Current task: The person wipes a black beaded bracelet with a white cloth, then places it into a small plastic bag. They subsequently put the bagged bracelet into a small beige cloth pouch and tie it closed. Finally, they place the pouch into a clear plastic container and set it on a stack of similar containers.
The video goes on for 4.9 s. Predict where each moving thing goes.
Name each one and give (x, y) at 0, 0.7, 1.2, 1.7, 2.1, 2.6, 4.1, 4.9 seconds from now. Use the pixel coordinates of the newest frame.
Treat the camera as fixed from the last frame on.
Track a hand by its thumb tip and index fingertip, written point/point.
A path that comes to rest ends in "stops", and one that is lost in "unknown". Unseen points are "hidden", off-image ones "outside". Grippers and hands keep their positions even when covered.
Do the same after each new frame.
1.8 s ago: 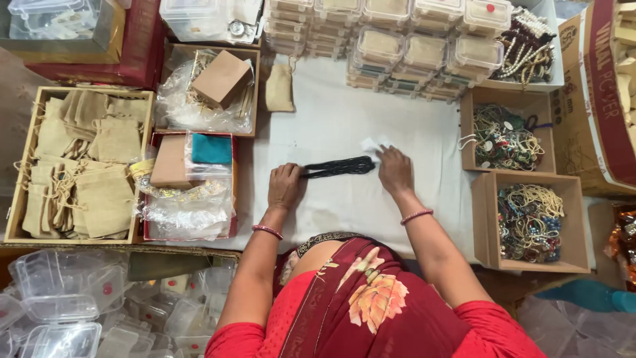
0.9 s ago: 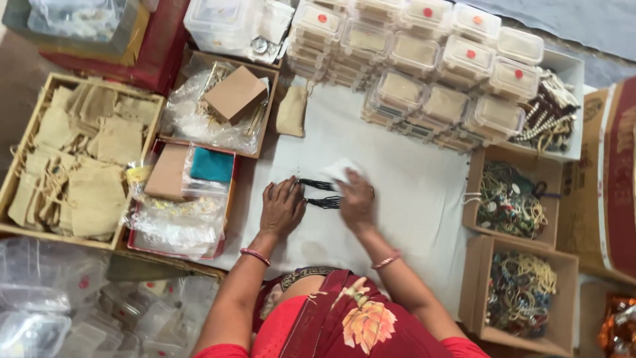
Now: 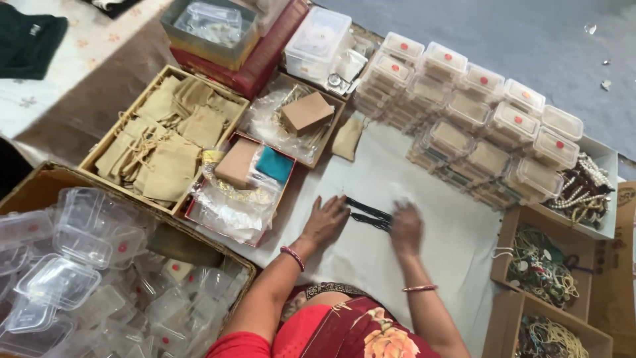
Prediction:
black beaded bracelet: (370, 216) (366, 221) (370, 222) (371, 221) (358, 219) (388, 223) (389, 221) (373, 211)
white cloth: (400, 200) (393, 199) (402, 213) (388, 220) (364, 206) (362, 198) (363, 203) (380, 204)
left hand: (341, 220)/(347, 209) (338, 226)/(342, 217) (336, 225)/(342, 211) (335, 225)/(340, 212) (335, 225)/(336, 216) (339, 224)/(341, 215) (339, 219)/(343, 208) (342, 217)/(345, 206)
right hand: (399, 213)/(395, 204) (391, 223)/(391, 206) (399, 234)/(399, 216) (389, 233)/(384, 218) (365, 229)/(363, 210) (353, 217)/(356, 202) (353, 224)/(359, 207) (366, 223)/(371, 207)

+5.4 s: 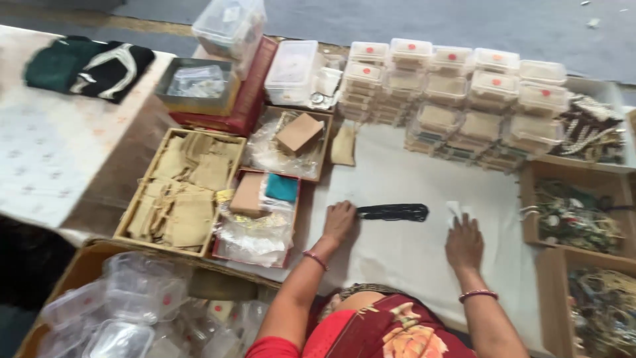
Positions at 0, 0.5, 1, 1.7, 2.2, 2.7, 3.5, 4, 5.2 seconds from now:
black beaded bracelet: (393, 212) (427, 204) (386, 217) (387, 219) (380, 218) (393, 217) (393, 217) (386, 213) (397, 216)
white cloth: (456, 211) (445, 213) (422, 190) (428, 191) (400, 208) (357, 209) (357, 211) (421, 191) (374, 208)
left hand: (356, 215)/(355, 211) (437, 212)/(438, 200) (353, 214)/(347, 205) (349, 216)/(345, 211) (349, 216)/(346, 212) (348, 216)/(345, 214) (347, 217)/(345, 217) (350, 211)/(347, 211) (347, 219)/(344, 216)
right hand: (451, 231)/(458, 218) (442, 232)/(444, 221) (425, 210)/(424, 199) (426, 208)/(422, 197) (409, 226)/(401, 212) (365, 226)/(357, 215) (372, 234)/(358, 221) (419, 217)/(415, 195) (387, 230)/(374, 217)

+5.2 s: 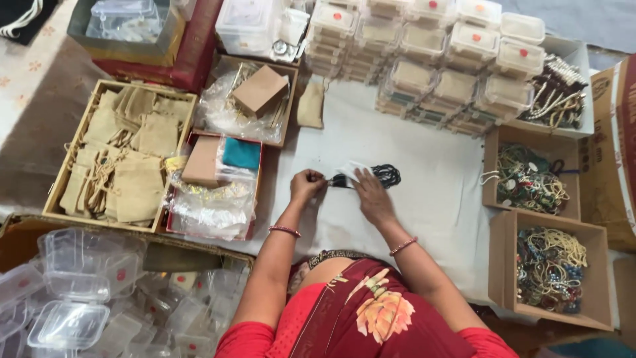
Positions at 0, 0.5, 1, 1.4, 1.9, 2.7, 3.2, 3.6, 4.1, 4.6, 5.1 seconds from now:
black beaded bracelet: (376, 177) (376, 175) (361, 176) (371, 176) (365, 177) (365, 178) (352, 180) (363, 178) (350, 181) (376, 178) (356, 180)
white cloth: (353, 170) (354, 164) (392, 164) (336, 169) (404, 155) (413, 160) (365, 174) (400, 154) (359, 175) (345, 165) (387, 165)
right hand: (365, 192)/(353, 179) (356, 179)/(348, 166) (398, 182)/(391, 165) (344, 191)/(333, 177) (404, 175)/(400, 160) (412, 184)/(411, 166) (353, 190)/(359, 168) (395, 170)/(398, 159) (350, 196)/(358, 172) (341, 184)/(346, 165) (380, 187)/(388, 168)

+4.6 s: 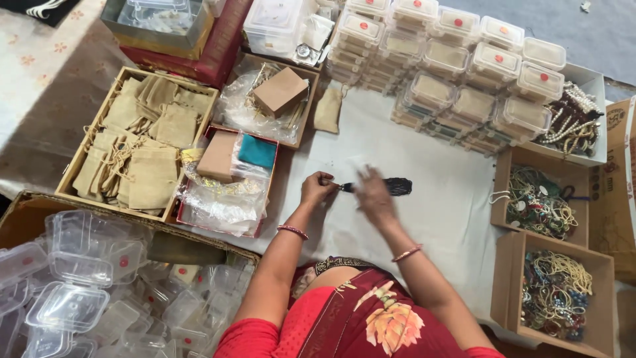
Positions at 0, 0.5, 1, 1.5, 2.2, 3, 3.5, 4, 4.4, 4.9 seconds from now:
black beaded bracelet: (388, 186) (368, 186) (380, 191) (372, 187) (371, 184) (380, 183) (375, 189) (390, 192) (378, 195) (387, 207)
white cloth: (360, 170) (401, 174) (342, 184) (409, 173) (410, 165) (455, 183) (388, 187) (462, 214) stops
left hand: (337, 185)/(332, 178) (336, 185)/(332, 180) (330, 189)/(326, 180) (331, 185)/(328, 176) (333, 181)/(333, 174) (337, 179)/(338, 172) (354, 181)/(357, 170) (384, 173)/(383, 168) (380, 173)/(376, 172) (365, 202)/(363, 194)
right hand: (354, 188)/(360, 170) (391, 195)/(401, 177) (348, 206)/(341, 193) (414, 195)/(407, 176) (406, 187)/(404, 171) (432, 194)/(450, 183) (392, 209)/(382, 196) (401, 184)/(415, 161) (402, 165)/(400, 160) (413, 175)/(412, 172)

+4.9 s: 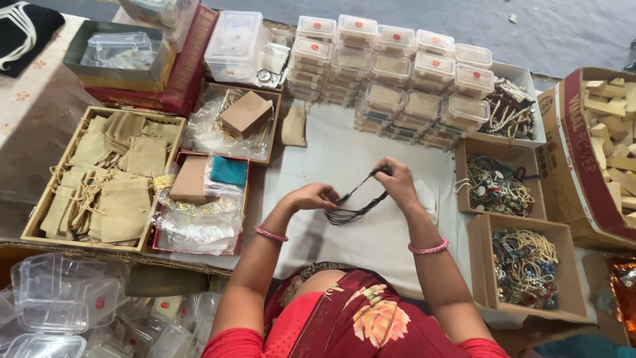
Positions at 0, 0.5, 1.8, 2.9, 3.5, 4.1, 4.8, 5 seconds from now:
black beaded bracelet: (358, 207) (364, 194) (340, 189) (359, 193) (369, 193) (374, 208) (383, 214) (395, 214)
white cloth: (426, 202) (426, 202) (345, 173) (404, 181) (441, 197) stops
left hand: (337, 205)/(335, 198) (369, 178)/(366, 180) (315, 191)/(315, 192) (320, 188)/(320, 193) (342, 183)/(338, 187) (378, 177)/(375, 186) (395, 178)/(400, 178) (396, 190)/(392, 209)
right hand: (377, 174)/(376, 171) (367, 185)/(372, 182) (337, 197)/(340, 175) (405, 196)/(406, 183) (395, 205)/(409, 189) (395, 186)/(389, 190) (383, 207)/(386, 206) (399, 210)/(404, 207)

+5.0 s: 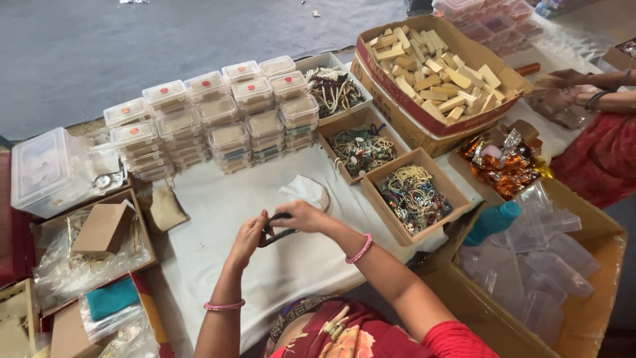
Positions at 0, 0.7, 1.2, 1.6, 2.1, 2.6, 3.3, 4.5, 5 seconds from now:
black beaded bracelet: (275, 230) (272, 219) (256, 229) (243, 208) (258, 213) (253, 215) (257, 215) (273, 214) (276, 219)
left hand: (262, 210)/(272, 227) (264, 216)/(261, 200) (255, 221)/(259, 222) (243, 212)/(243, 192) (261, 218)/(260, 212) (256, 217)/(256, 213) (259, 216)/(259, 215) (274, 219)/(268, 213) (243, 231)/(234, 226)
right hand: (273, 226)/(277, 220) (273, 219)/(275, 228) (257, 206)/(258, 208) (254, 215)/(254, 210) (266, 207)/(260, 201) (261, 216)/(253, 203) (263, 215)/(256, 206) (284, 202)/(269, 206) (280, 207)/(272, 209)

